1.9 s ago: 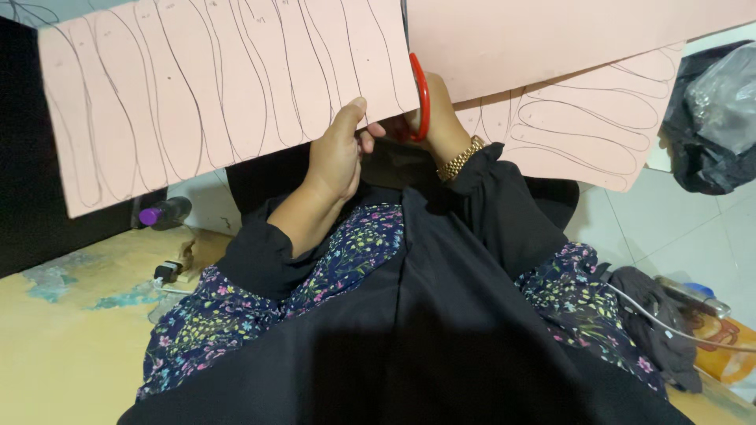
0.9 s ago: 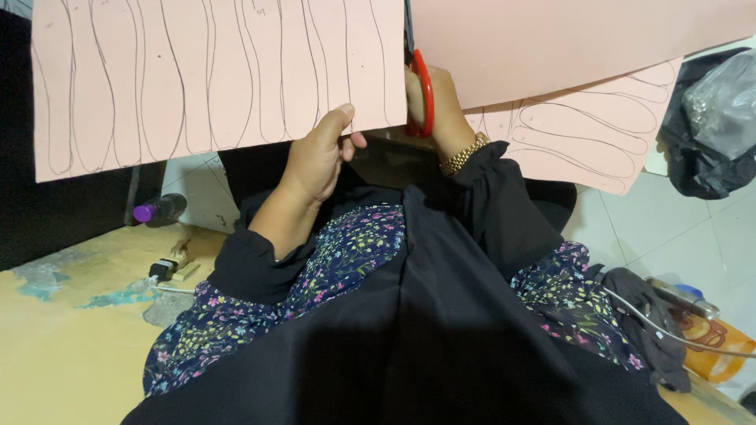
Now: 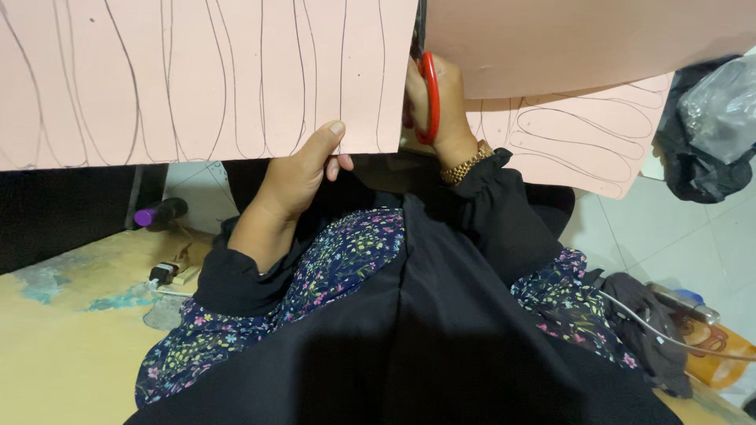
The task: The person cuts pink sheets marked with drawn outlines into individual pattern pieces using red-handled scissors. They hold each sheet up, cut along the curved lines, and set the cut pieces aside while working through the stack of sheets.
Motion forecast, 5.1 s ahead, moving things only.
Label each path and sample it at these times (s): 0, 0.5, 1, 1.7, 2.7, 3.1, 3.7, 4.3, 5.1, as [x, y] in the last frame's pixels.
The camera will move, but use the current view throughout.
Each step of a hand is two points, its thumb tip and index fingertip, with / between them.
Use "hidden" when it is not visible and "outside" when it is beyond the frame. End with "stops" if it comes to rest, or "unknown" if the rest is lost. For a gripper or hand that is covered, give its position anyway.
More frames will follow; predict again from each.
red-handled scissors: [424, 73] [427, 57] [428, 50] [425, 53] [423, 49] [396, 64] [500, 83] [647, 66] [520, 113]
large pink sheet with drawn outlines: [213, 80] [200, 70] [197, 57] [198, 51] [194, 48] [183, 23] outside outside [376, 24]
left hand: [337, 123]/[349, 131] [329, 134]/[339, 156] [329, 138]/[341, 150] [331, 143]/[335, 169] [311, 143]/[315, 159] [270, 94]/[280, 62] outside [106, 13]/outside [311, 94]/[284, 21]
right hand: [404, 54]/[404, 86] [405, 38]/[407, 64] [402, 44]/[393, 39] [401, 44]/[397, 61] [403, 47]/[407, 73] [376, 77]/[373, 85] [472, 91]/[481, 88] [648, 51]/[675, 40] [496, 129]/[528, 116]

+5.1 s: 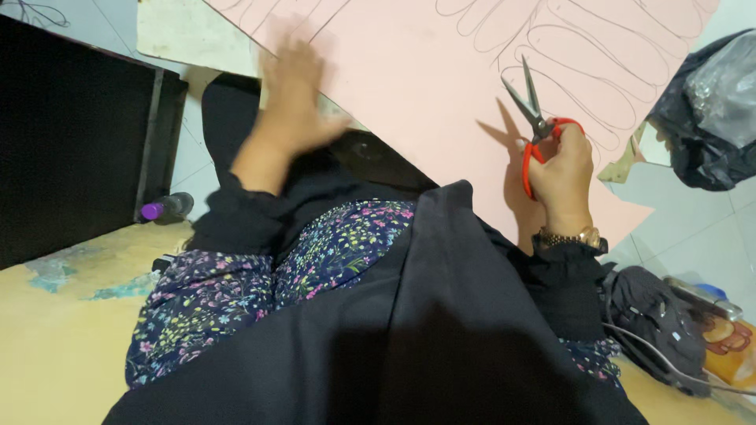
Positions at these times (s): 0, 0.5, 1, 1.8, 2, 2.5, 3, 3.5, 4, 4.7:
red-handled scissors: [542, 130] [641, 199] outside outside outside [505, 87] [466, 105] [521, 125] [541, 174] [529, 166]
large pink sheet with drawn outlines: [402, 47] [412, 64] [379, 10] [463, 100] [447, 91] outside [367, 76] [396, 85] [433, 94] [454, 75]
left hand: [338, 115]/[315, 48] [418, 146]/[455, 105] [349, 52]/[371, 27] [412, 171]/[436, 142] [410, 176]/[422, 122] [368, 28]/outside [376, 37]/[350, 38] [375, 74]/[381, 63] [380, 98]/[393, 91] [431, 121]/[437, 131]
right hand: [519, 145]/[551, 132] [610, 199]/[645, 186] outside outside/[750, 196] outside [488, 104]/[506, 76] [457, 124]/[482, 107] [508, 149]/[509, 143] [533, 199]/[532, 192] [516, 192]/[530, 198]

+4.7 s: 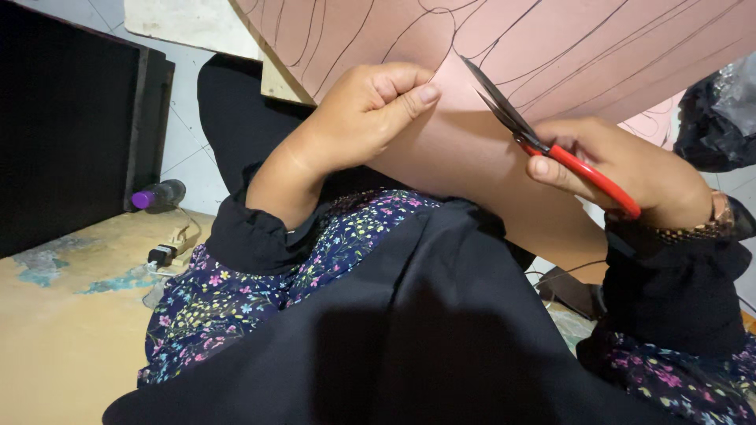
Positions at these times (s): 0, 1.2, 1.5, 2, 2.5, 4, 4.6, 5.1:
red-handled scissors: [537, 144] [530, 139] [531, 139] [530, 142] [524, 148] [510, 117] [506, 104] [522, 85]
large pink sheet with drawn outlines: [461, 41] [475, 21] [465, 19] [459, 27] [463, 27] [509, 37] [521, 36] [468, 35]
left hand: [434, 93]/[440, 105] [450, 94]/[454, 114] [460, 92]/[447, 114] [463, 89]/[450, 111] [461, 92]/[451, 112] [464, 81]/[464, 94] [466, 85]/[467, 93] [439, 49]/[430, 60]
right hand: [523, 171]/[537, 178] [519, 161]/[499, 139] [518, 146]/[503, 140] [522, 154]/[501, 149] [501, 166]/[492, 151] [505, 132]/[495, 141] [502, 129]/[503, 132] [520, 108]/[523, 116]

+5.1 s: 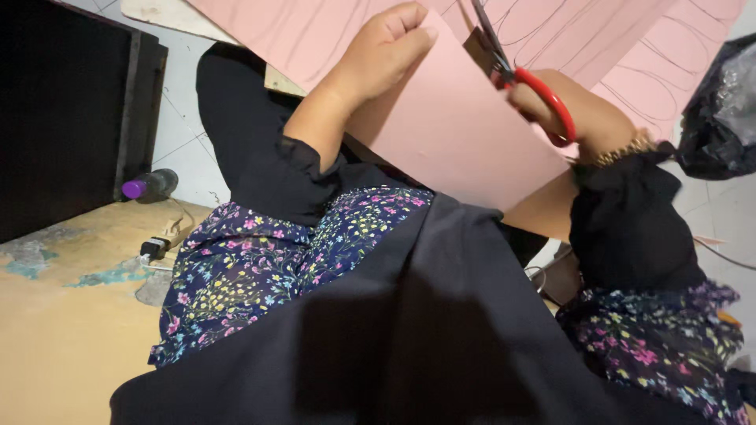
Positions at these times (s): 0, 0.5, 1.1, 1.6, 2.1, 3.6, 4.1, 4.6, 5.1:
red-handled scissors: [510, 73] [573, 96] [664, 144] [599, 67] [567, 85] [521, 72] [551, 61] [561, 59] [549, 55]
large pink sheet with drawn outlines: [455, 24] [430, 25] [430, 25] [430, 25] [430, 25] [430, 25] [381, 48] [418, 59] [442, 74]
blank pink strip: [467, 136] [470, 148] [499, 69] [138, 8] hidden hidden hidden hidden hidden
left hand: [431, 38]/[422, 48] [388, 31]/[380, 44] outside outside unknown
right hand: [509, 96]/[512, 104] [564, 125]/[571, 120] [665, 128]/[652, 113] [569, 69]/[581, 61] [541, 79]/[554, 76] [503, 86]/[527, 76] [526, 72]/[552, 59] [534, 66]/[565, 56] [525, 69]/[550, 61]

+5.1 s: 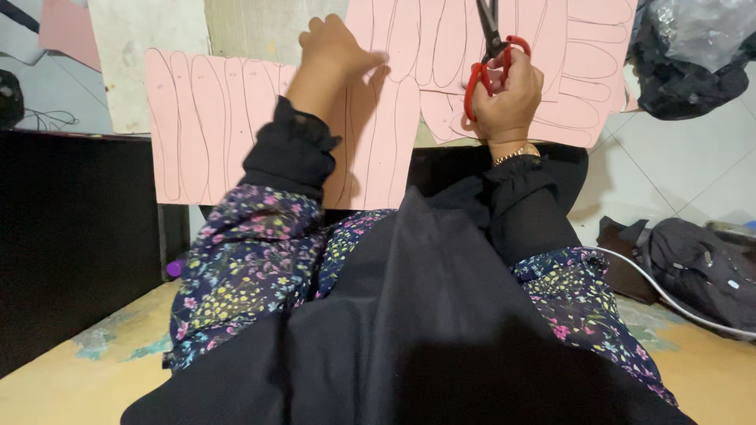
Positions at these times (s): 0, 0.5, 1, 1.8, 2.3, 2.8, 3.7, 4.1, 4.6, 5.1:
red-handled scissors: [495, 52] [497, 55] [536, 73] [546, 69] [551, 56] [488, 73] [399, 109] [409, 92] [384, 79] [378, 86]
large pink sheet with drawn outlines: [366, 106] [370, 103] [370, 91] [302, 68] [371, 4] [64, 64] [93, 68] [197, 62] [218, 53] [228, 46]
left hand: [388, 59]/[340, 28] [367, 53]/[355, 49] [337, 48]/[339, 38] outside outside outside [272, 56]/[259, 31] [307, 65]/[325, 90] [315, 97]/[361, 77] [300, 109]/[336, 75]
right hand: [479, 71]/[497, 56] [483, 71]/[507, 50] [493, 72]/[514, 55] [513, 61]/[524, 53] [518, 51]/[529, 45] [497, 110]/[457, 80] [403, 161]/[381, 99] [413, 142]/[374, 82] [391, 126]/[358, 95] [379, 145]/[339, 93]

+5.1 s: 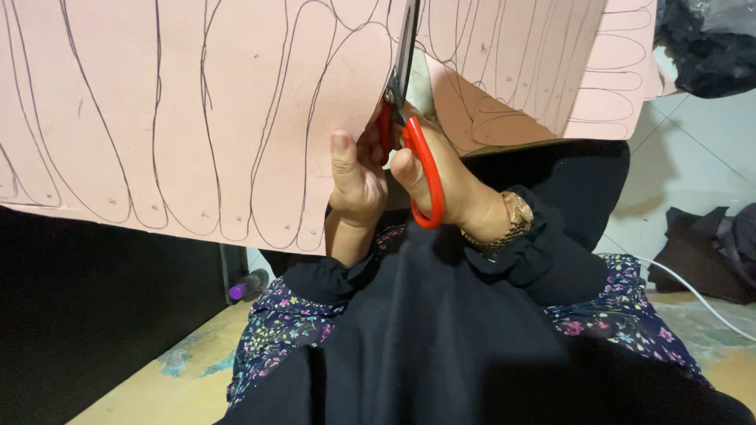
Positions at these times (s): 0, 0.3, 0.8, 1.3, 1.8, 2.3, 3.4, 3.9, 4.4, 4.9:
red-handled scissors: [399, 112] [401, 113] [405, 114] [410, 118] [423, 116] [428, 114] [423, 126] [433, 127] [440, 132] [433, 131]
large pink sheet with drawn outlines: [272, 106] [268, 109] [266, 112] [268, 113] [281, 107] [282, 105] [302, 88] [362, 70] [371, 70] [360, 72]
left hand: [336, 137]/[366, 103] [348, 137]/[384, 115] [355, 144]/[394, 114] [358, 149]/[399, 134] [362, 147]/[386, 118] [364, 146]/[393, 114] [335, 106]/[353, 90] [331, 99]/[337, 117] [342, 100]/[346, 93] [330, 107]/[337, 128]
right hand: [402, 165]/[368, 121] [397, 152]/[364, 107] [385, 143]/[378, 154] [384, 145]/[382, 138] [417, 143]/[395, 133] [406, 141]/[405, 140] [449, 139]/[397, 162] [461, 155]/[412, 159] [471, 176]/[426, 169] [451, 180]/[410, 156]

